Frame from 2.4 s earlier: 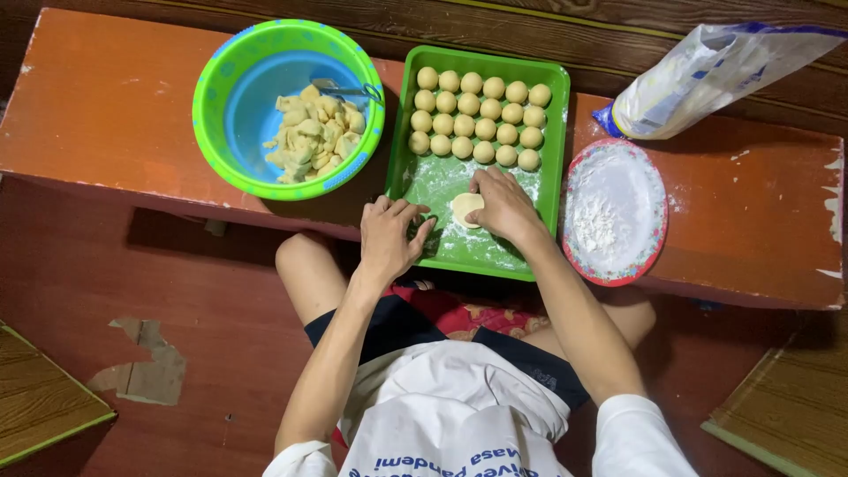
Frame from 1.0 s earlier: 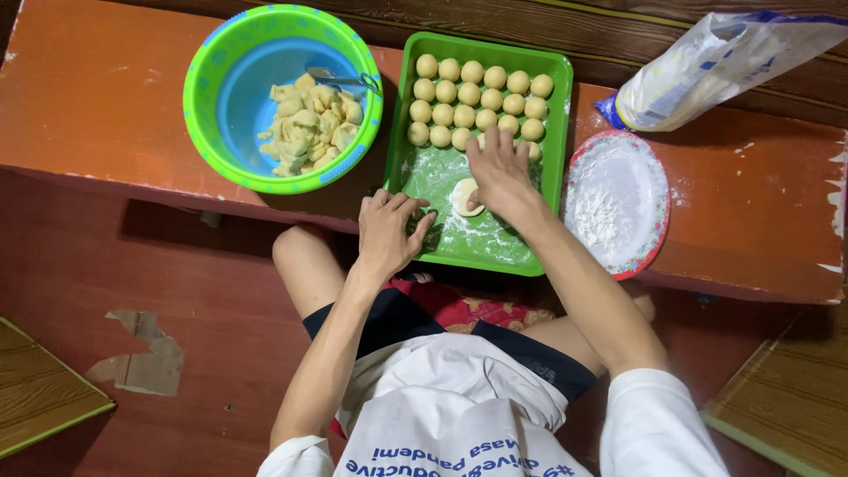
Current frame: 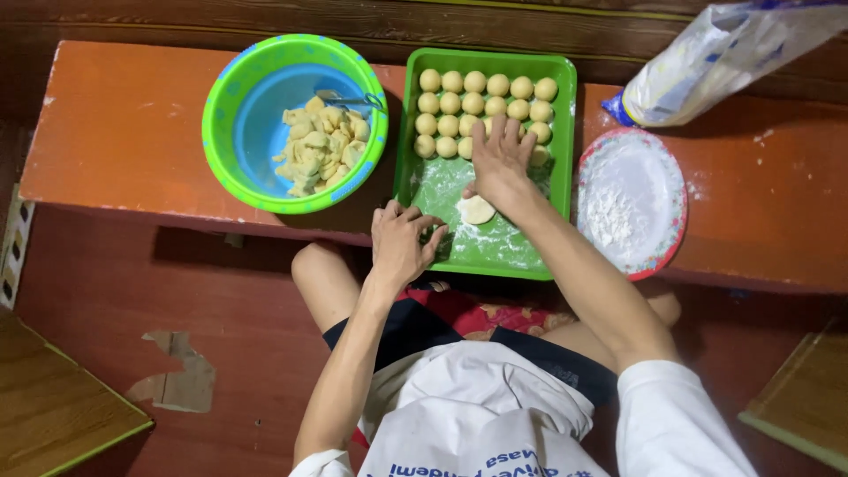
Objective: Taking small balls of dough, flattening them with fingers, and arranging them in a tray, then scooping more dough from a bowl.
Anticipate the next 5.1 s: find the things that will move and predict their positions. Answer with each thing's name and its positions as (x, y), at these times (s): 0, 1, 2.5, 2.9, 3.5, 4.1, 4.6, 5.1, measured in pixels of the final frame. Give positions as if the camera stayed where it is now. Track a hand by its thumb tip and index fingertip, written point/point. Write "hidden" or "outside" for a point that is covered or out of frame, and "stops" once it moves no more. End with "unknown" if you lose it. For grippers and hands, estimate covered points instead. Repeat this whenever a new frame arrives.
left hand: (444, 227)/(439, 227) (442, 229)/(437, 224) (469, 221)/(472, 181) (475, 216)/(475, 209) (478, 198)/(474, 190) (480, 202)/(475, 193) (475, 202)/(469, 187) (479, 206)/(474, 199)
right hand: (465, 195)/(479, 139) (465, 222)/(473, 161) (499, 196)/(495, 188) (491, 184)/(481, 179) (480, 208)/(484, 194) (485, 200)/(487, 189) (486, 202)/(495, 175) (486, 200)/(492, 191)

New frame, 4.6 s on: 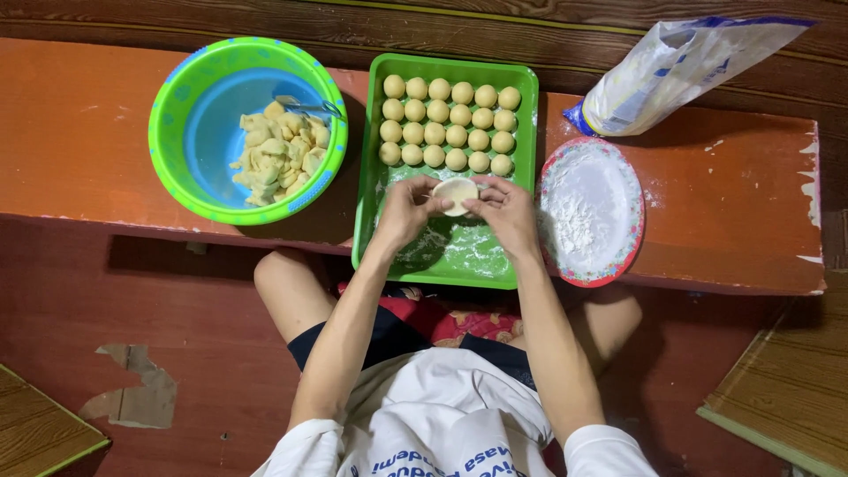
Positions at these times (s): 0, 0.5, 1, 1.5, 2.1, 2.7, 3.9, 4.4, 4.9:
left hand: (453, 203)/(447, 189) (457, 208)/(451, 200) (458, 218)/(455, 211) (450, 195)/(448, 190) (451, 199)/(450, 192) stops
right hand: (463, 204)/(472, 177) (463, 201)/(469, 193) (464, 200)/(470, 187) (452, 215)/(460, 192) (459, 211)/(468, 198) (455, 211)/(461, 194) (466, 202)/(469, 189) (467, 199)/(471, 187) (467, 199)/(465, 193)

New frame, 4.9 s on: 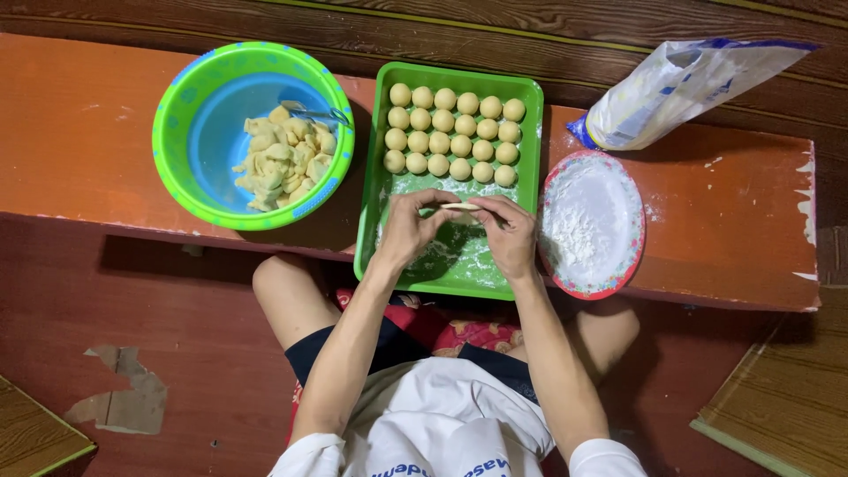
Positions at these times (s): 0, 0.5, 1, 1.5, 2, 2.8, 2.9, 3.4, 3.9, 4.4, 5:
left hand: (458, 217)/(459, 204) (450, 205)/(454, 201) (459, 210)/(459, 206) (455, 210)/(457, 205) (456, 211)/(456, 205) (456, 212)/(456, 207) (456, 214)/(458, 207) (457, 210)/(459, 207) (459, 209)/(458, 204) (453, 212)/(453, 197) (447, 202)/(451, 194)

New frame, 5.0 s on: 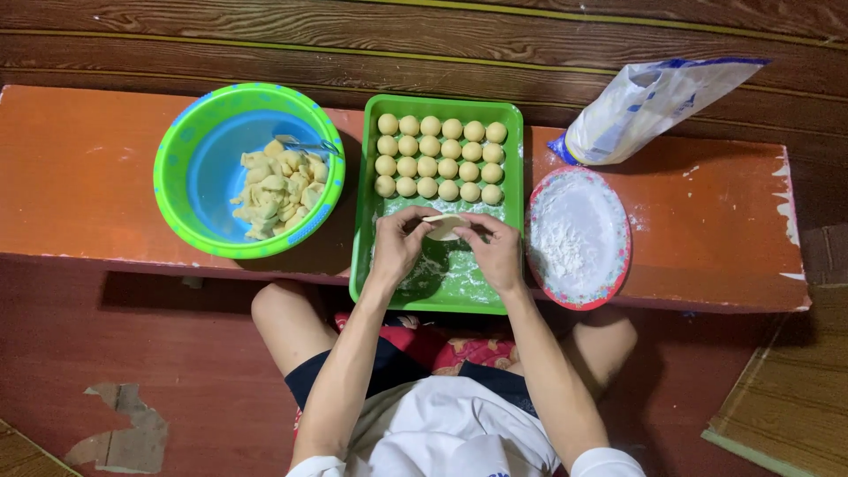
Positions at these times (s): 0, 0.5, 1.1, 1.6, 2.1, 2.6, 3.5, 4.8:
left hand: (437, 224)/(440, 217) (442, 228)/(446, 224) (450, 236)/(451, 226) (443, 226)/(445, 221) (446, 227)/(449, 224) (444, 232)/(442, 221) (444, 231)/(440, 221) (437, 224)/(439, 217)
right hand: (452, 232)/(456, 215) (458, 227)/(462, 211) (459, 228)/(461, 213) (456, 230)/(456, 215) (459, 225)/(456, 218) (457, 224)/(456, 220) (454, 232)/(476, 194) (457, 228)/(467, 206)

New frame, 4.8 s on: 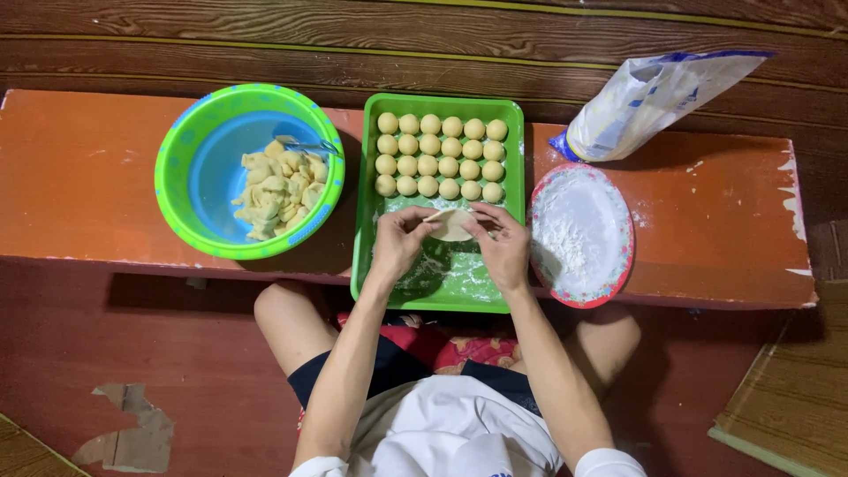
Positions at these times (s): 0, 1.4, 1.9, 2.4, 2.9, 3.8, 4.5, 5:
left hand: (440, 222)/(442, 215) (450, 235)/(447, 227) (451, 233)/(449, 228) (445, 228)/(445, 234) (453, 234)/(449, 230) (448, 225)/(448, 223) (448, 235)/(450, 231) (442, 236)/(454, 225)

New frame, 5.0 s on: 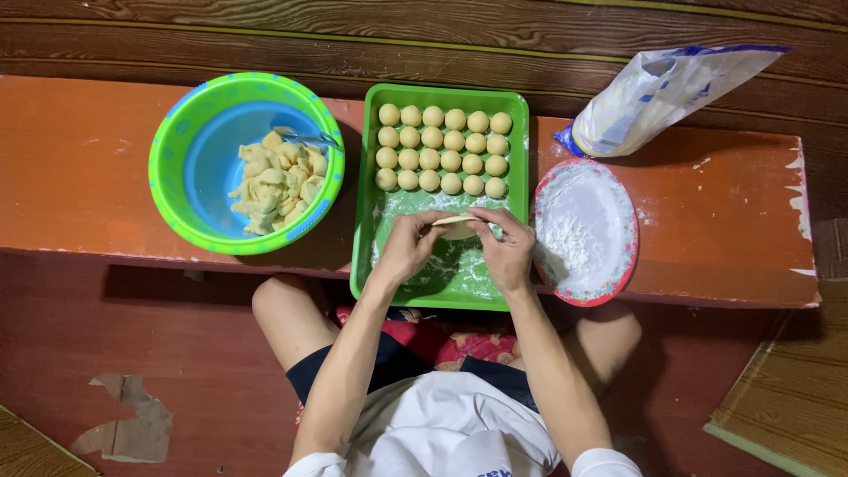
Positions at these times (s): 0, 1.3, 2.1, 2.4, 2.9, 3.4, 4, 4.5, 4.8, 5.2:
left hand: (446, 231)/(458, 221) (444, 218)/(453, 219) (455, 223)/(447, 225) (453, 221)/(448, 233) (446, 217)/(447, 210) (445, 216)/(445, 209) (450, 216)/(446, 220) (453, 229)/(449, 222) (454, 231)/(453, 222) (442, 215)/(437, 208)

